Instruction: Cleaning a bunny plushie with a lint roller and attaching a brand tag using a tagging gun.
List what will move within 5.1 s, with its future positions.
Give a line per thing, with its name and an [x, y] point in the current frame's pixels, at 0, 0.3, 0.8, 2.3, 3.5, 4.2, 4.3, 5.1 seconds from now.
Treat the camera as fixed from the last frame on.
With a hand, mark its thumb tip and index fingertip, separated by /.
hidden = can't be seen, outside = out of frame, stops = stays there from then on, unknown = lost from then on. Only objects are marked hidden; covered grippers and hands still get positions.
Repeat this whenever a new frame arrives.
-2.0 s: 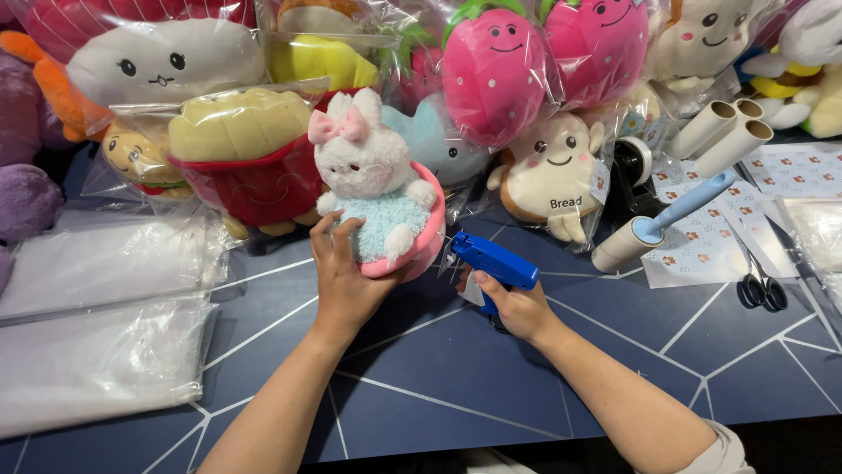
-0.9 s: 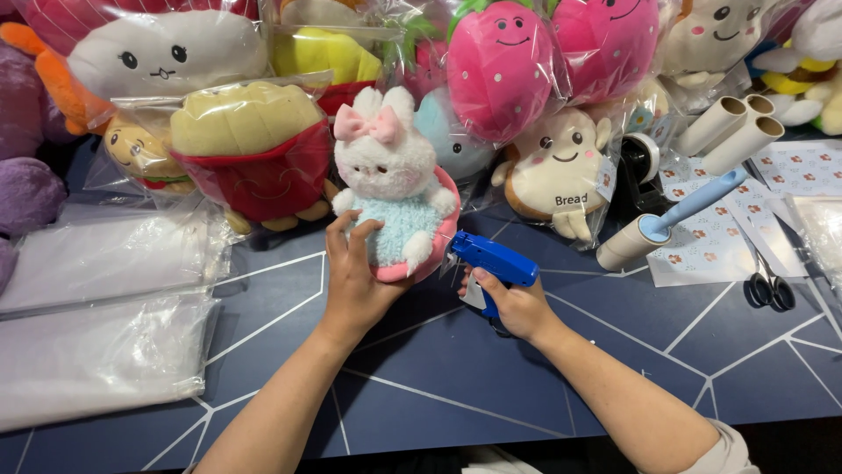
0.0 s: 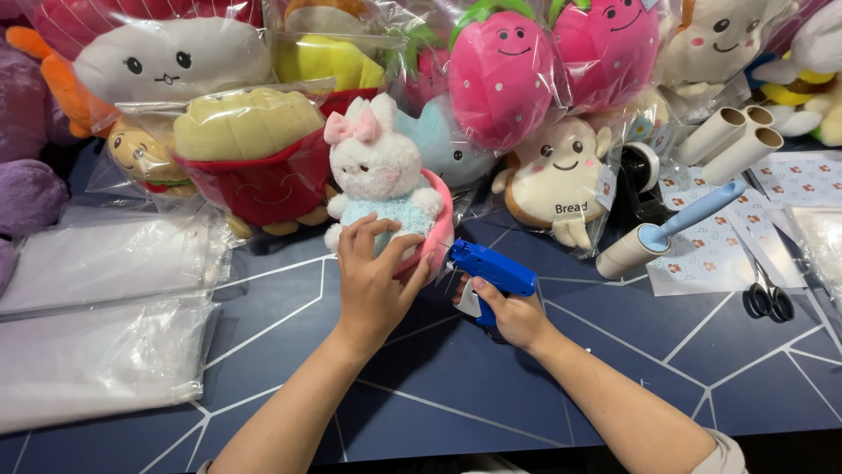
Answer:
white bunny plushie in pink pot: [388, 196] [386, 199] [396, 237] [398, 235] [413, 235] [413, 235] [412, 236] [394, 226]
blue tagging gun: [492, 273] [489, 274] [487, 313] [486, 305] [487, 311] [486, 313] [486, 312] [483, 294]
small light blue brand tag: [446, 270] [443, 270] [437, 313] [442, 313] [446, 319] [450, 322] [452, 320] [433, 293]
left hand: [428, 253]/[417, 243] [431, 257]/[416, 243] [414, 289]/[410, 280] [427, 294]/[420, 292] [428, 313]/[439, 303] [438, 314]/[442, 304] [437, 312]/[441, 301] [406, 284]/[396, 275]
right hand: [474, 278]/[463, 278] [468, 279]/[458, 280] [467, 314]/[460, 321] [466, 313]/[461, 313] [467, 317]/[469, 324] [471, 315]/[479, 330] [472, 314]/[482, 328] [471, 297]/[461, 302]

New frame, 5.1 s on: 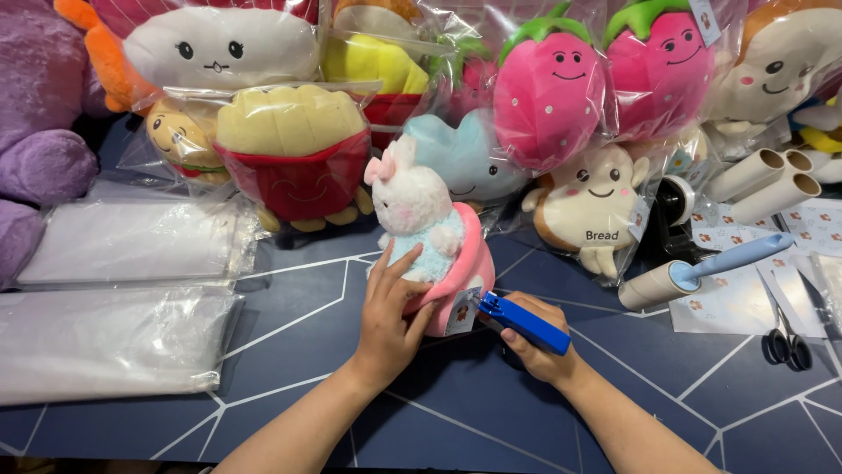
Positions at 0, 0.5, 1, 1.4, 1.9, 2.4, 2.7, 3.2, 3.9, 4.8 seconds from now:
white bunny plushie in pink pot: [430, 240] [430, 240] [433, 240] [435, 237] [432, 233] [437, 233] [440, 235] [448, 246] [451, 243] [446, 220]
blue tagging gun: [525, 324] [531, 323] [570, 327] [609, 323] [813, 379] [798, 275] [765, 251] [750, 257] stops
small light blue brand tag: [463, 311] [466, 311] [460, 300] [455, 283] [454, 276] [462, 274] [478, 281] [510, 294] [523, 288] [511, 262]
left hand: [436, 299]/[428, 289] [438, 297]/[429, 288] [443, 297]/[434, 283] [398, 278]/[386, 247] [382, 256]/[370, 232] [395, 259]/[373, 224] [409, 267]/[381, 226] [436, 294]/[389, 230] [434, 287]/[388, 236] [436, 286]/[383, 225]
right hand: [504, 321]/[490, 323] [509, 322]/[497, 321] [543, 318]/[520, 318] [568, 320]/[563, 306] [773, 375]/[775, 358] [771, 279]/[797, 273] [747, 258]/[782, 253] [763, 261]/[760, 265] [523, 304]/[523, 282] [502, 296]/[506, 254]

